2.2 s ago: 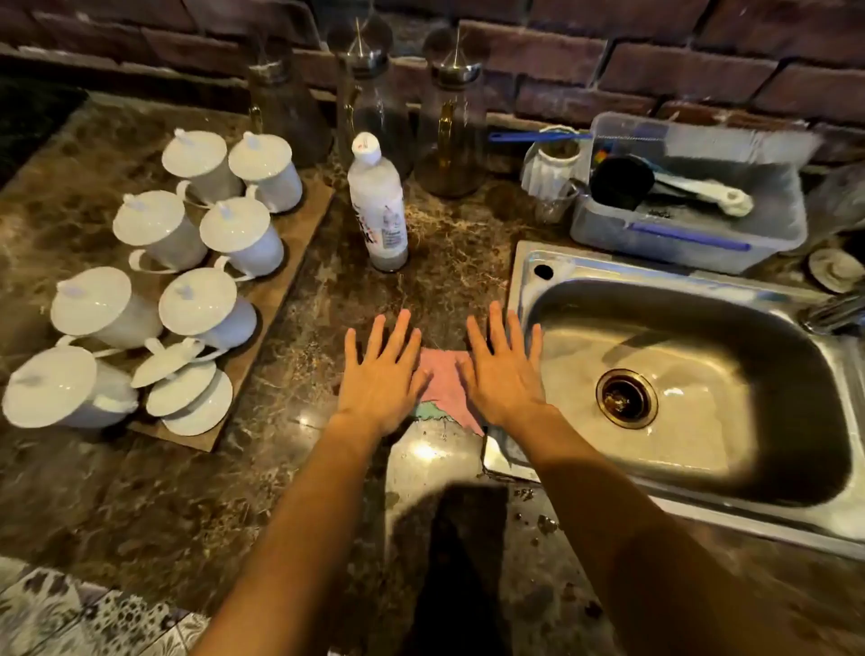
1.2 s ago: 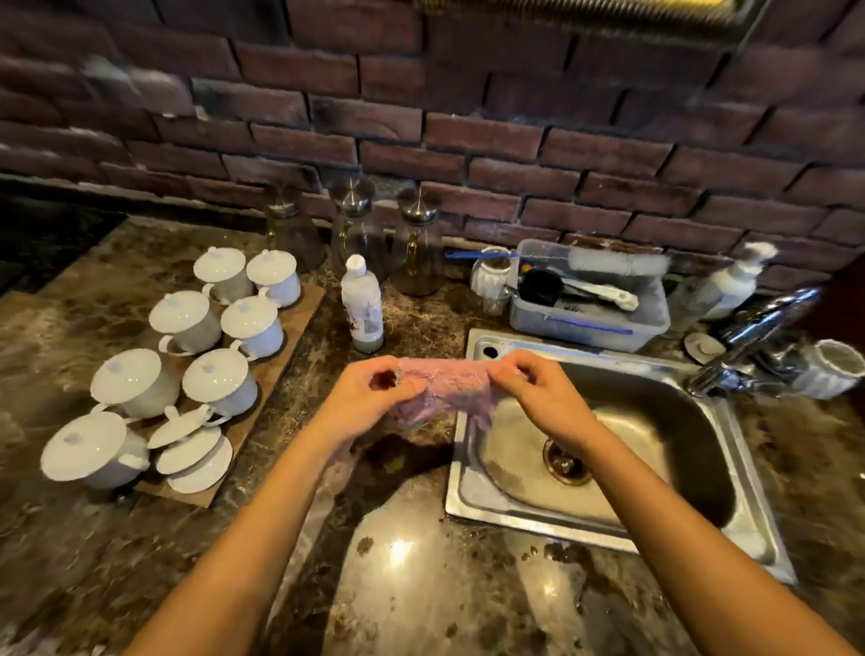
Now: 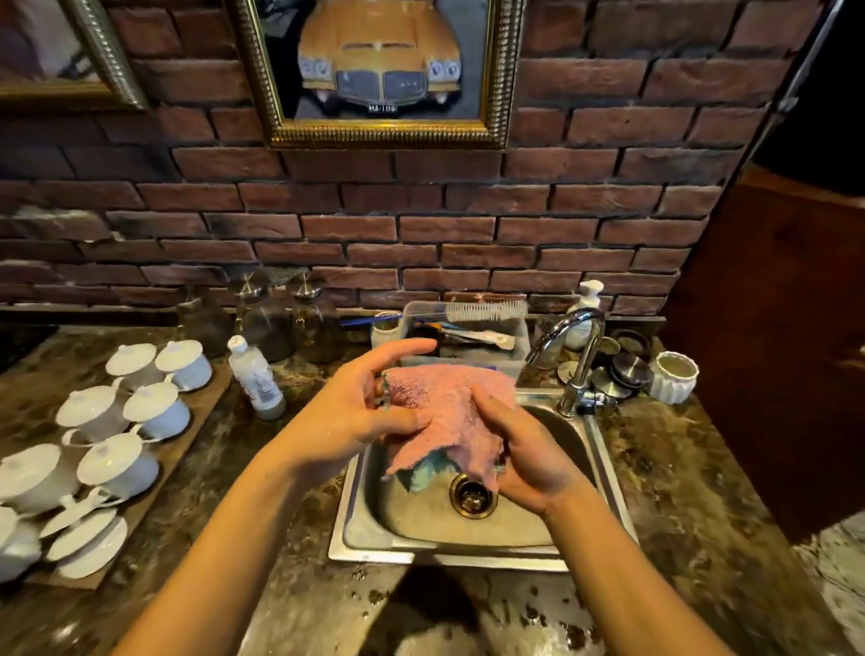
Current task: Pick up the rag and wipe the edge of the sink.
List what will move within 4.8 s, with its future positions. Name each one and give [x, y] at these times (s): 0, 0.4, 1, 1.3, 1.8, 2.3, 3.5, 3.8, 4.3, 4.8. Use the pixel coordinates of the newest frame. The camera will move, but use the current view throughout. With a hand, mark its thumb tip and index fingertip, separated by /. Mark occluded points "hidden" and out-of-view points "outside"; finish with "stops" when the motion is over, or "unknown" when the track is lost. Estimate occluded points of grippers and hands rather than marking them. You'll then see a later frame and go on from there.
pink and green rag: [447, 422] [449, 443] [433, 408] [409, 394] [406, 397] [395, 396] [372, 421] [372, 440] [362, 480] [354, 509]
left hand: [430, 419]/[436, 344] [363, 434]/[362, 418] [349, 435]/[349, 412] [348, 436]/[348, 412] [347, 436]/[347, 414] [346, 435]/[347, 411] [346, 436]/[345, 414] [333, 461]/[332, 436] [328, 500]/[328, 471] [320, 499]/[321, 473]
right hand: [466, 387]/[433, 385] [465, 425]/[446, 427] [432, 395]/[428, 395] [402, 387]/[405, 379] [392, 399]/[397, 389] [391, 396]/[388, 393] [372, 419]/[365, 421] [372, 434]/[364, 433] [365, 473]/[349, 482] [355, 510]/[359, 532]

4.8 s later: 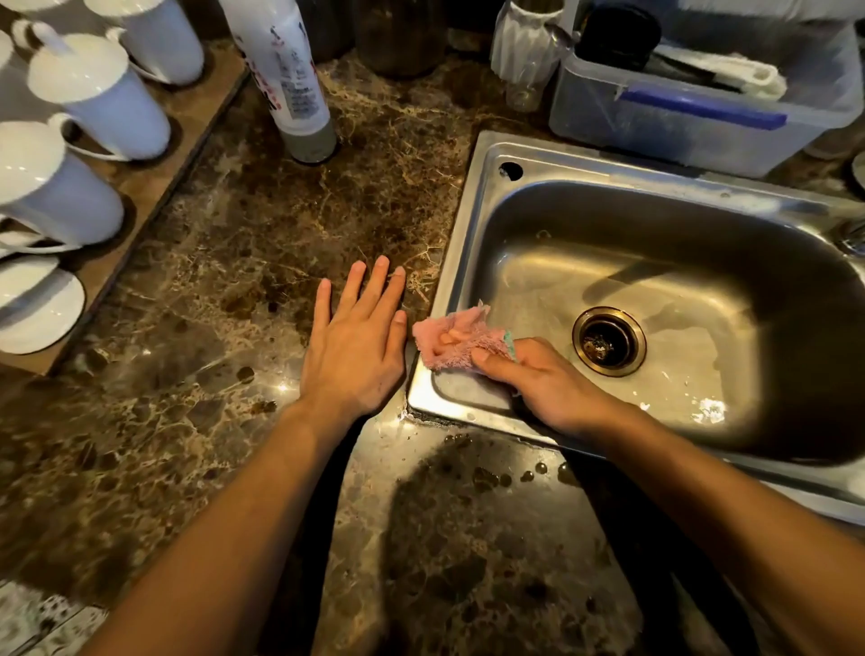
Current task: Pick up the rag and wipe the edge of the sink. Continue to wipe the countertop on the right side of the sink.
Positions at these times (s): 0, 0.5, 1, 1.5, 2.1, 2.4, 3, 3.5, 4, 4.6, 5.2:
pink and green rag: [458, 339] [464, 358] [478, 367] [611, 427] [789, 356] outside outside outside outside outside outside
left hand: [398, 312]/[398, 268] [400, 314]/[397, 270] [401, 313]/[398, 270] [432, 317]/[429, 276] [526, 285]/[537, 270] outside outside outside outside outside outside
right hand: [470, 346]/[462, 376] [469, 372]/[470, 403] [487, 369]/[522, 393] [610, 411]/[653, 433] [765, 312]/[765, 327] outside outside outside outside outside outside

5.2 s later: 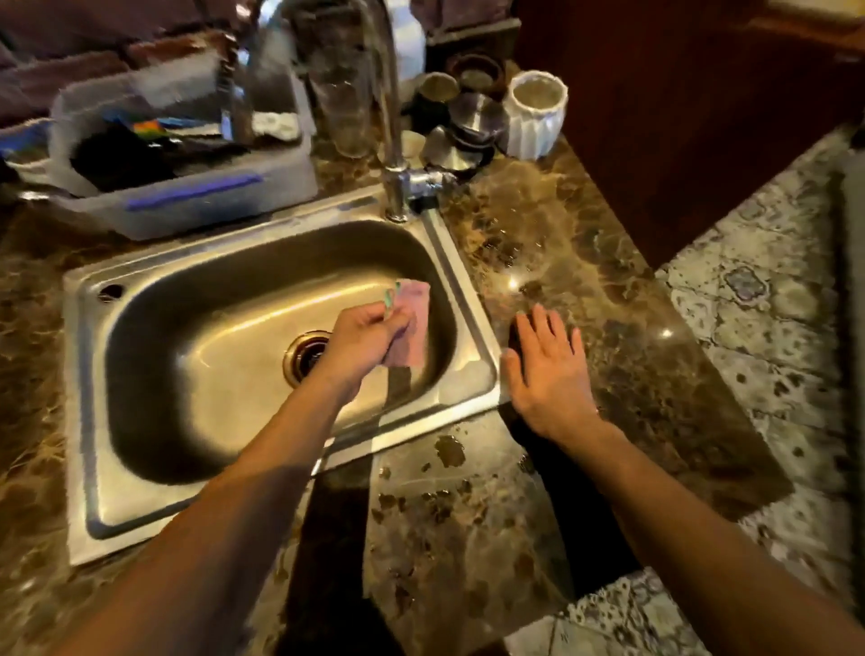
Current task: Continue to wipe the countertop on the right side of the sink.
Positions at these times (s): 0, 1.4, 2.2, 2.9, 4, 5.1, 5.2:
pink and green rag: [407, 322] [482, 359] [486, 388] [438, 402] [366, 392] [296, 505] [265, 493]
left hand: [407, 312]/[417, 319] [472, 364]/[474, 384] [470, 376]/[490, 389] [436, 379]/[448, 403] [350, 362]/[374, 366] [150, 421]/[281, 442] [201, 450]/[262, 435]
right hand: [511, 349]/[519, 316] [525, 358]/[532, 318] [525, 358]/[531, 318] [526, 358]/[531, 319] [525, 357]/[530, 319] [364, 454]/[319, 456] [352, 422]/[297, 441]

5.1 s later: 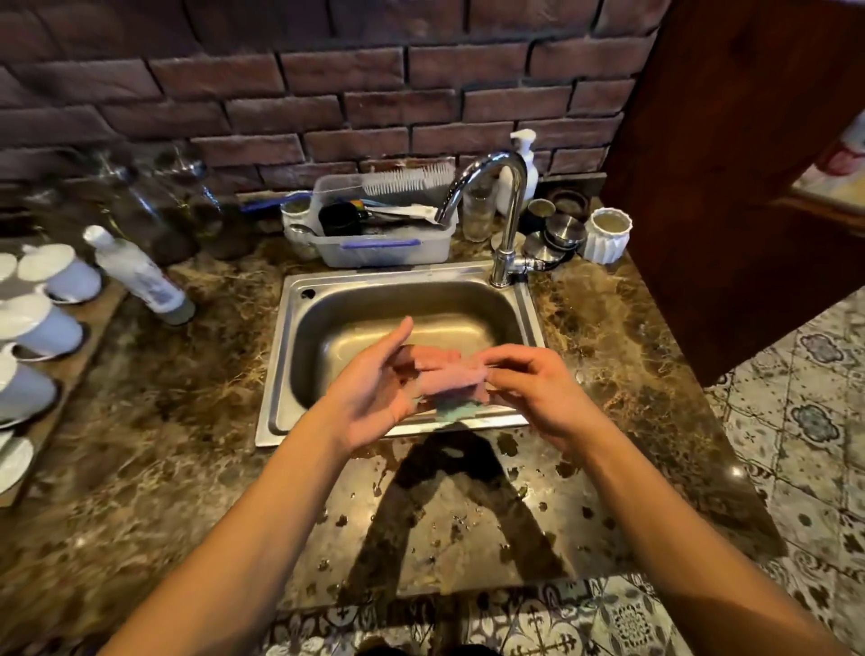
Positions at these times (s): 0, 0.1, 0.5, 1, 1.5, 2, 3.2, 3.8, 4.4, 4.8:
pink and green rag: [453, 385] [441, 376] [432, 362] [543, 398] [497, 400] [377, 396] [524, 377] [518, 391] [445, 383] [476, 326]
left hand: [416, 324]/[454, 355] [431, 341]/[447, 349] [429, 371]/[429, 320] [419, 434]/[425, 408] [405, 438]/[408, 409] [336, 418]/[336, 399] [446, 414]/[447, 402] [411, 416]/[415, 403] [394, 394]/[400, 388] [411, 348]/[417, 336]
right hand: [484, 378]/[470, 364] [482, 360]/[462, 355] [440, 369]/[441, 346] [549, 410]/[540, 399] [477, 410]/[491, 406] [365, 411]/[369, 409] [540, 398]/[521, 380] [493, 415]/[516, 382] [446, 395]/[435, 386] [490, 328]/[478, 320]

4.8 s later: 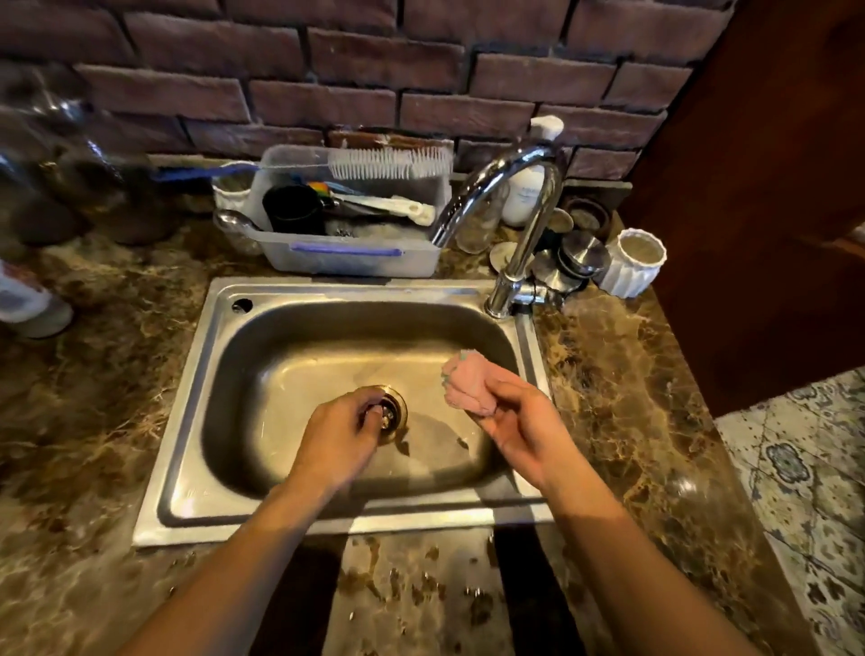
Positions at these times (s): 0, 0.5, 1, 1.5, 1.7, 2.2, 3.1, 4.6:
pink and green rag: [469, 381] [485, 301] [464, 289] [450, 285] [436, 283] [387, 288] [260, 293] [326, 319]
left hand: [377, 408]/[387, 389] [366, 342]/[357, 292] [286, 324]/[268, 278] [267, 339]/[262, 287] [267, 337]/[261, 283] [271, 342]/[262, 282] [182, 328]/[184, 298] [290, 312]/[325, 308]
right hand: [489, 389]/[472, 371] [493, 298]/[491, 286] [465, 288]/[461, 284] [447, 296]/[447, 290] [435, 298]/[431, 291] [377, 293]/[388, 281] [263, 303]/[258, 290] [345, 311]/[326, 296]

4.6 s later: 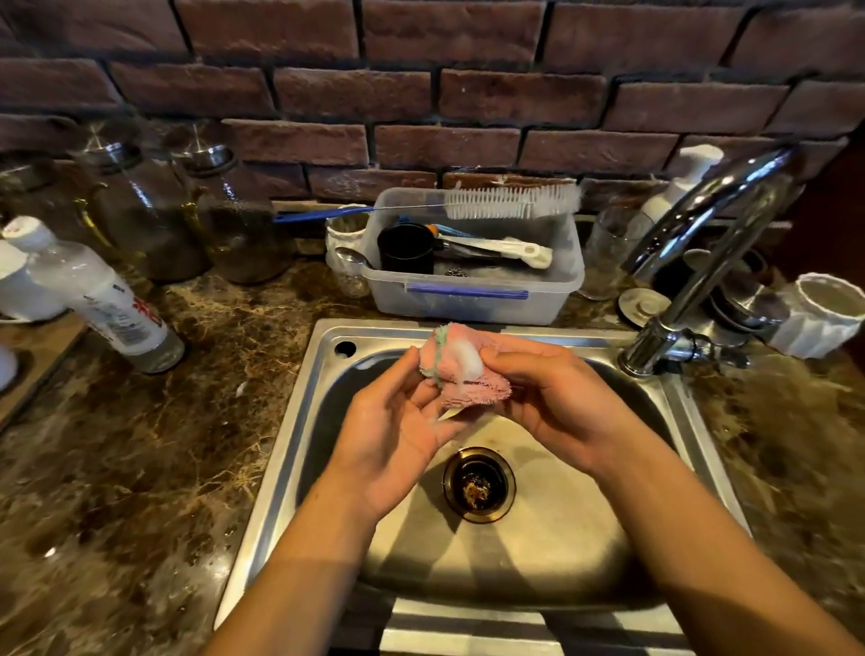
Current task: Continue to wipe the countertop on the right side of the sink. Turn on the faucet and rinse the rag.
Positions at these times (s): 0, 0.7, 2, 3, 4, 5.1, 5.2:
pink and green rag: [462, 368] [498, 394] [496, 457] [500, 459] [497, 453] [491, 453] [509, 444]
left hand: [424, 357]/[461, 354] [466, 382]/[490, 380] [482, 432]/[511, 426] [484, 415]/[502, 429] [495, 424]/[507, 437] [503, 417]/[514, 439] [481, 397]/[510, 419]
right hand: [485, 359]/[461, 339] [698, 347]/[737, 324] [535, 443]/[520, 429] [518, 434]/[523, 425] [501, 430]/[489, 435] [493, 396]/[476, 424] [518, 400]/[514, 420]

